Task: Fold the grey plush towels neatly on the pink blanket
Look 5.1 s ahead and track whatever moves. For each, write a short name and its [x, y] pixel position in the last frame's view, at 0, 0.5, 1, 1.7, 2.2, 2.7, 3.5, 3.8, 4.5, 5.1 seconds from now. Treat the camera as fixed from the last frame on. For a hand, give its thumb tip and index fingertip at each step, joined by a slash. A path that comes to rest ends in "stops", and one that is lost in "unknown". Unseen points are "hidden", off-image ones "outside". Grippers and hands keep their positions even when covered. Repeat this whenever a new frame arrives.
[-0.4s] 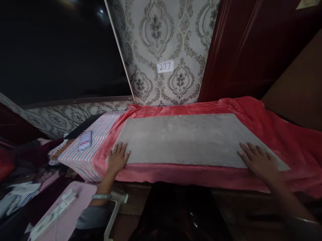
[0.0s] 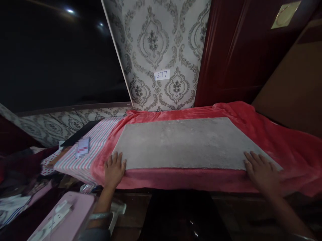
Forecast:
left hand: [124, 161]/[121, 153] [123, 161]/[120, 154] [127, 158]/[124, 153] [149, 157]/[146, 149] [177, 154]/[175, 144] [173, 157]/[170, 146] [151, 152]/[150, 145] [153, 152]/[150, 143] [143, 154]/[137, 148] [173, 151]/[172, 141]
right hand: [247, 161]/[245, 153] [250, 166]/[252, 150] [230, 155]/[225, 146] [191, 155]/[189, 146] [187, 151]/[185, 142] [187, 151]/[186, 143] [183, 145]/[181, 138] [165, 142]/[163, 134] [168, 163]/[164, 152] [195, 148]/[194, 140]

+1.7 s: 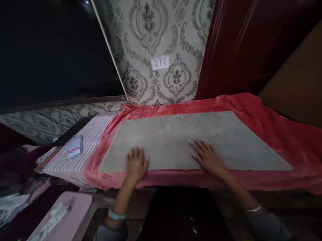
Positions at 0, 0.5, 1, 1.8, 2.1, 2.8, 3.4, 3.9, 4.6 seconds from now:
left hand: [147, 158]/[144, 149] [178, 154]/[175, 143] [174, 158]/[170, 145] [149, 153]/[148, 144] [151, 151]/[148, 141] [141, 155]/[134, 147] [173, 150]/[172, 139] [173, 148]/[171, 138] [172, 147]/[171, 138]
right hand: [193, 154]/[190, 144] [188, 150]/[186, 140] [189, 150]/[187, 141] [184, 144]/[181, 136] [164, 141]/[162, 132] [168, 164]/[164, 152] [197, 147]/[195, 138] [246, 149]/[250, 142] [247, 144]/[255, 138]

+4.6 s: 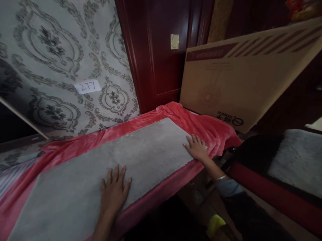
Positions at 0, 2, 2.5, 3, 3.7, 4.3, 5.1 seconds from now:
grey plush towel: [123, 167] [131, 174] [135, 170] [146, 163] [146, 162] [154, 159] [158, 155]
left hand: [128, 179]/[124, 168] outside outside [139, 171]/[143, 166] [142, 182]/[146, 166] [110, 175]/[110, 169] unknown

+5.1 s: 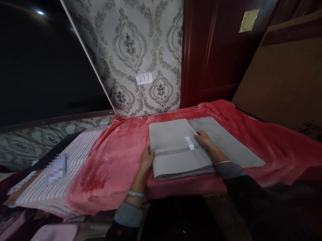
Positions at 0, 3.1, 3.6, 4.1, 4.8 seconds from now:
grey plush towel: [194, 147] [167, 159] [168, 157] [167, 155] [168, 154]
right hand: [193, 136]/[191, 133] [166, 135]/[167, 130] [169, 137]/[170, 132] [169, 156]/[168, 154] [176, 153]/[174, 145]

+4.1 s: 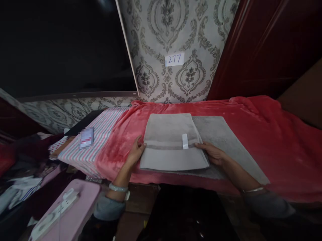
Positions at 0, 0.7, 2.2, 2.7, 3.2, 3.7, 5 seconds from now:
grey plush towel: [190, 144] [190, 144] [178, 143] [180, 145] [181, 145] [182, 144] [186, 143]
left hand: [146, 144]/[140, 137] [141, 171]/[146, 152] [134, 171]/[137, 159] [134, 173]/[139, 158] [135, 157]/[134, 151] [138, 156]/[136, 150] [140, 148]/[136, 142]
right hand: [193, 145]/[191, 144] [200, 144]/[197, 136] [148, 117]/[148, 119] [161, 118]/[161, 119] [176, 117]/[178, 117] [179, 117]/[180, 114] [181, 138]/[179, 128]

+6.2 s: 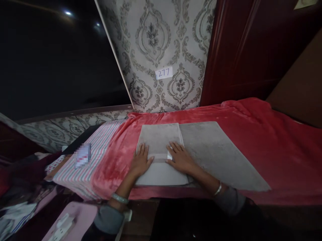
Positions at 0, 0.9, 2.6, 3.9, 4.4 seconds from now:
grey plush towel: [182, 152] [182, 152] [183, 151] [167, 151] [165, 152]
left hand: [152, 157]/[148, 146] [159, 130]/[155, 125] [179, 138]/[178, 130] [168, 131]/[168, 126] unknown
right hand: [165, 160]/[166, 147] [169, 131]/[171, 125] [255, 159]/[240, 156] [176, 179]/[167, 162] [169, 179]/[159, 165]

